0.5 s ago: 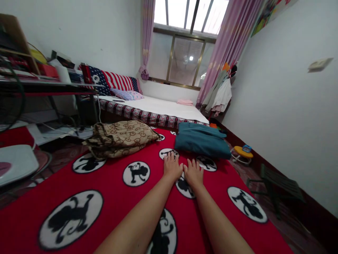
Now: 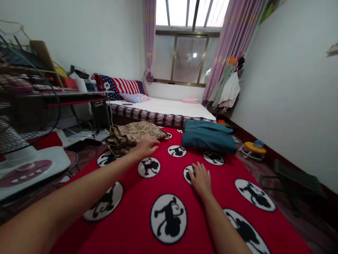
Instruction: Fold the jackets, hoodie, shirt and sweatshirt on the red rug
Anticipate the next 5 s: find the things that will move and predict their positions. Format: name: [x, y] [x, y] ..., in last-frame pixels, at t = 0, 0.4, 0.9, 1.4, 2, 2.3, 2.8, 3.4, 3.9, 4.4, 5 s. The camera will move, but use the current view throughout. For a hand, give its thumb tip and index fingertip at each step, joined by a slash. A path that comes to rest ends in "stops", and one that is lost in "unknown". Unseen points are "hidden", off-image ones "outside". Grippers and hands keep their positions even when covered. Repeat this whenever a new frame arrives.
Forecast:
beige monogram jacket: [133, 136] [139, 136] [137, 141] [154, 172] [151, 165] [150, 164] [147, 173] [179, 213] [176, 211] [182, 221] [190, 237]
left hand: [159, 147]/[160, 145] [141, 143]/[129, 135] [169, 158]/[169, 153] [169, 176]/[175, 162] [149, 177]/[158, 166] [149, 176]/[157, 166] [113, 158]/[110, 150] [140, 162]/[137, 152] [142, 162]/[128, 147] unknown
right hand: [191, 171]/[193, 164] [191, 171]/[192, 164] [203, 162]/[201, 160] [202, 172]/[204, 160] [168, 176]/[184, 155] [159, 160]/[167, 135] [166, 139]/[166, 141] [224, 185]/[226, 178] [192, 191]/[190, 182] [208, 197]/[205, 182] [202, 197]/[209, 180]

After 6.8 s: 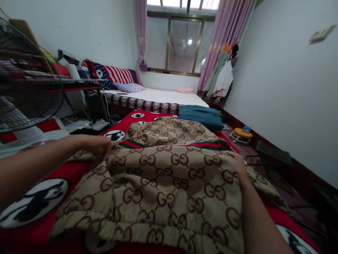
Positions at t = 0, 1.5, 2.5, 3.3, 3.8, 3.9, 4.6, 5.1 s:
beige monogram jacket: [169, 173] [166, 159] [166, 170] [171, 168] [168, 169] [168, 169] [166, 168] [166, 163]
left hand: [124, 132]/[128, 128] [143, 110]/[137, 98] [161, 146]/[161, 140] [160, 134]/[161, 132] [167, 153]/[172, 145] [160, 156]/[165, 147] [160, 159]/[167, 155] [166, 167]/[171, 161]
right hand: [222, 152]/[221, 154] [193, 124]/[203, 116] [189, 151]/[190, 144] [191, 144]/[194, 138] [192, 144]/[194, 138] [194, 143]/[194, 139] [221, 183]/[210, 175] [205, 174]/[201, 175]

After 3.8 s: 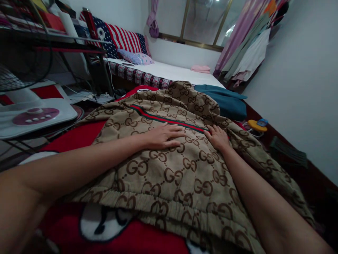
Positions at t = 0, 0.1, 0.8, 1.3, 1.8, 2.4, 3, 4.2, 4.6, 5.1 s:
beige monogram jacket: [174, 155] [174, 154] [173, 154] [175, 151] [169, 144] [169, 158] [167, 149] [170, 147] [167, 152] [184, 156]
left hand: [177, 140]/[183, 130] [168, 141]/[174, 132] [168, 144]/[176, 140] [177, 157]/[181, 149] [125, 100]/[147, 95] [113, 178]/[122, 172] [108, 107]/[100, 96] [170, 126]/[179, 115] [115, 146]/[117, 132] [157, 165]/[166, 148]
right hand: [205, 131]/[207, 125] [207, 131]/[207, 126] [241, 184]/[228, 173] [228, 174]/[221, 173] [248, 139]/[242, 128] [226, 195]/[214, 177] [175, 142]/[174, 141] [178, 144]/[175, 143] [178, 138]/[176, 134] [188, 117]/[193, 111]

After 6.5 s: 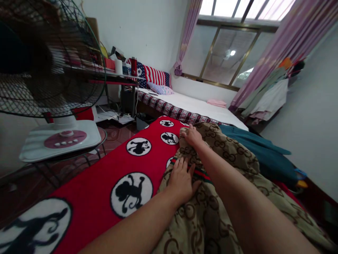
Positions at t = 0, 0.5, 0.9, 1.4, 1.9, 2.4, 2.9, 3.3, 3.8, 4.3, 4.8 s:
beige monogram jacket: [206, 187] [207, 189] [208, 199] [221, 223] [229, 226] [219, 217] [220, 218] [234, 238] [220, 210] [213, 212] [214, 215]
left hand: [201, 181]/[194, 164] [196, 172]/[191, 153] [195, 171]/[187, 157] [195, 173]/[187, 157] [200, 173]/[188, 159] [200, 177]/[198, 165] [200, 177]/[200, 168] [190, 158]/[190, 150] [176, 151]/[176, 148] [184, 158]/[187, 147] [192, 165]/[193, 157]
right hand: [183, 133]/[188, 127] [185, 124]/[185, 121] [184, 142]/[184, 134] outside outside [288, 197]/[286, 188] [293, 193]/[298, 196] [290, 159]/[297, 162] [189, 220]/[183, 192] [213, 197]/[209, 189] [296, 196]/[271, 174]

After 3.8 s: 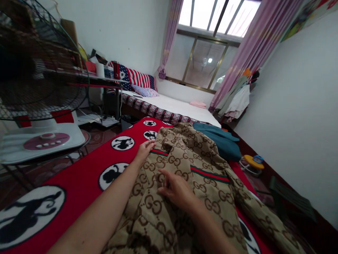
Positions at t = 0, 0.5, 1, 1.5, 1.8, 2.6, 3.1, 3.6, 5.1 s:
beige monogram jacket: [185, 180] [180, 182] [182, 186] [183, 187] [182, 187] [187, 178] [185, 183] [186, 179] [188, 185]
left hand: [154, 143]/[155, 141] [161, 148]/[164, 139] [168, 153]/[170, 148] [173, 156]/[174, 152] [148, 134]/[155, 137] [172, 135]/[173, 127] [155, 133]/[156, 131] [154, 133]/[155, 130] [178, 152]/[175, 144]
right hand: [161, 187]/[158, 171] [178, 170]/[176, 166] [230, 163]/[219, 152] [226, 160]/[213, 150] [183, 168]/[175, 158] [165, 204]/[157, 205] [148, 206]/[143, 197] [163, 204]/[161, 208] [164, 182]/[165, 167]

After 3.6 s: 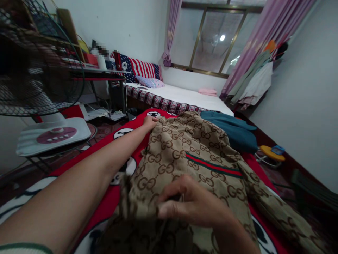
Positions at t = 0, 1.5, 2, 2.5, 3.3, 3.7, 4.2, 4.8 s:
beige monogram jacket: [190, 173] [193, 178] [189, 182] [189, 178] [189, 187] [176, 174] [180, 187] [171, 183]
left hand: [157, 125]/[158, 121] [182, 144]/[180, 135] [180, 147]/[179, 138] [181, 147]/[179, 138] [156, 128]/[151, 119] [135, 130]/[126, 125] [181, 157]/[187, 144] [159, 128]/[169, 122]
right hand: [156, 203]/[157, 206] [166, 175]/[167, 160] [221, 165]/[215, 161] [254, 183]/[257, 185] [208, 140]/[205, 120] [216, 193]/[210, 185] [245, 243]/[244, 217] [217, 249]/[213, 204]

